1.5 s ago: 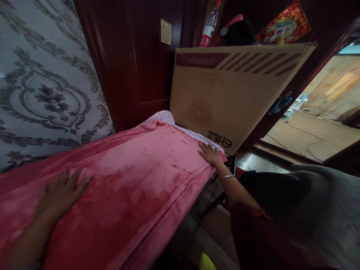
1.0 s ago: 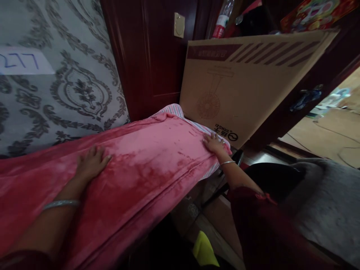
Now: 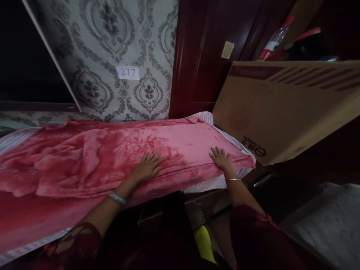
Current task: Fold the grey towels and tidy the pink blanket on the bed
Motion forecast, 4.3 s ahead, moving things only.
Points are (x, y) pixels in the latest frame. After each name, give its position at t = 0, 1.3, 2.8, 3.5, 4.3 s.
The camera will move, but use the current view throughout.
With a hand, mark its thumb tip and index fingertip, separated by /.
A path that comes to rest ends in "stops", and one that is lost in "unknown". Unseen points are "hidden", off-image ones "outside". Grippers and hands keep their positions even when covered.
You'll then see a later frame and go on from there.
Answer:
left hand: (161, 167)/(163, 159) (149, 163)/(150, 154) (144, 152)/(142, 143) (142, 153)/(140, 144) (149, 140)/(147, 134)
right hand: (211, 154)/(211, 148) (197, 149)/(196, 145) (194, 139)/(196, 135) (198, 132)/(198, 129) (181, 129)/(180, 126)

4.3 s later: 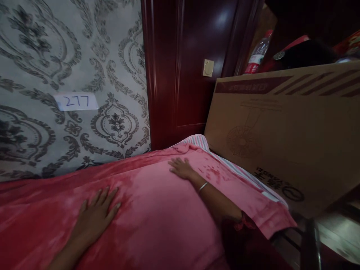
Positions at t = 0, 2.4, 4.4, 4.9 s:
pink fleece blanket: (110, 218) (106, 227) (90, 247) (85, 250)
left hand: (117, 203)/(117, 188) (118, 197)/(121, 186) (120, 175)/(117, 176) unknown
right hand: (170, 169)/(168, 163) (249, 184)/(248, 176) outside outside

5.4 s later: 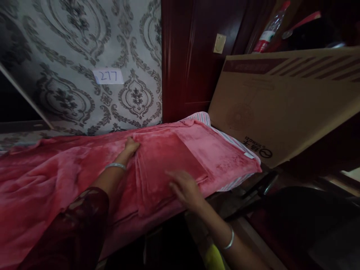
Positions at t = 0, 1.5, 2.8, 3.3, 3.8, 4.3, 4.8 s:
pink fleece blanket: hidden (136, 172) (148, 177) (137, 190) (143, 186) (131, 186) (133, 180)

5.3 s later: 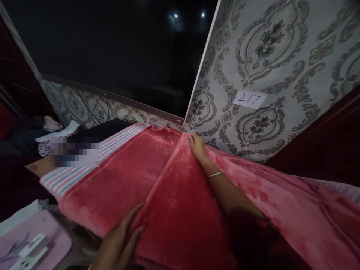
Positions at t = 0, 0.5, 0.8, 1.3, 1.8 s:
pink fleece blanket: (231, 210) (240, 214) (233, 217) (223, 209) (255, 229)
left hand: (140, 224)/(142, 205) (142, 221)/(143, 202) (144, 215)/(143, 198) (147, 204)/(143, 192) (159, 190)/(154, 174)
right hand: (189, 140)/(187, 142) (184, 150)/(183, 148) (203, 165)/(202, 153) outside/(300, 250) outside

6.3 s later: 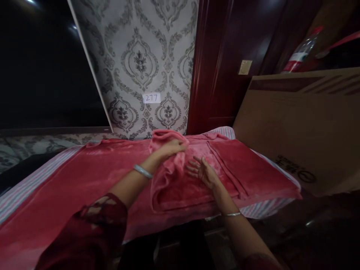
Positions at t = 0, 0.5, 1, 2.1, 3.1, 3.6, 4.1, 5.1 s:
pink fleece blanket: (183, 173) (180, 174) (186, 174) (184, 175) (187, 177) (187, 179) stops
right hand: (200, 156)/(190, 158) (192, 166)/(190, 162) unknown

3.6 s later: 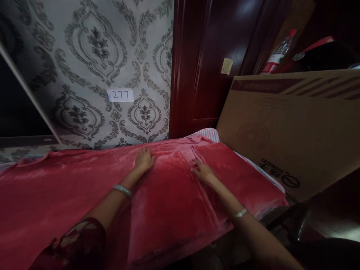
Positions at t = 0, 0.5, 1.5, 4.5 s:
pink fleece blanket: (169, 199) (170, 199) (171, 198) (134, 191)
left hand: (153, 156)/(150, 150) (163, 162)/(157, 155) (162, 162)/(156, 156) (110, 150)/(108, 133)

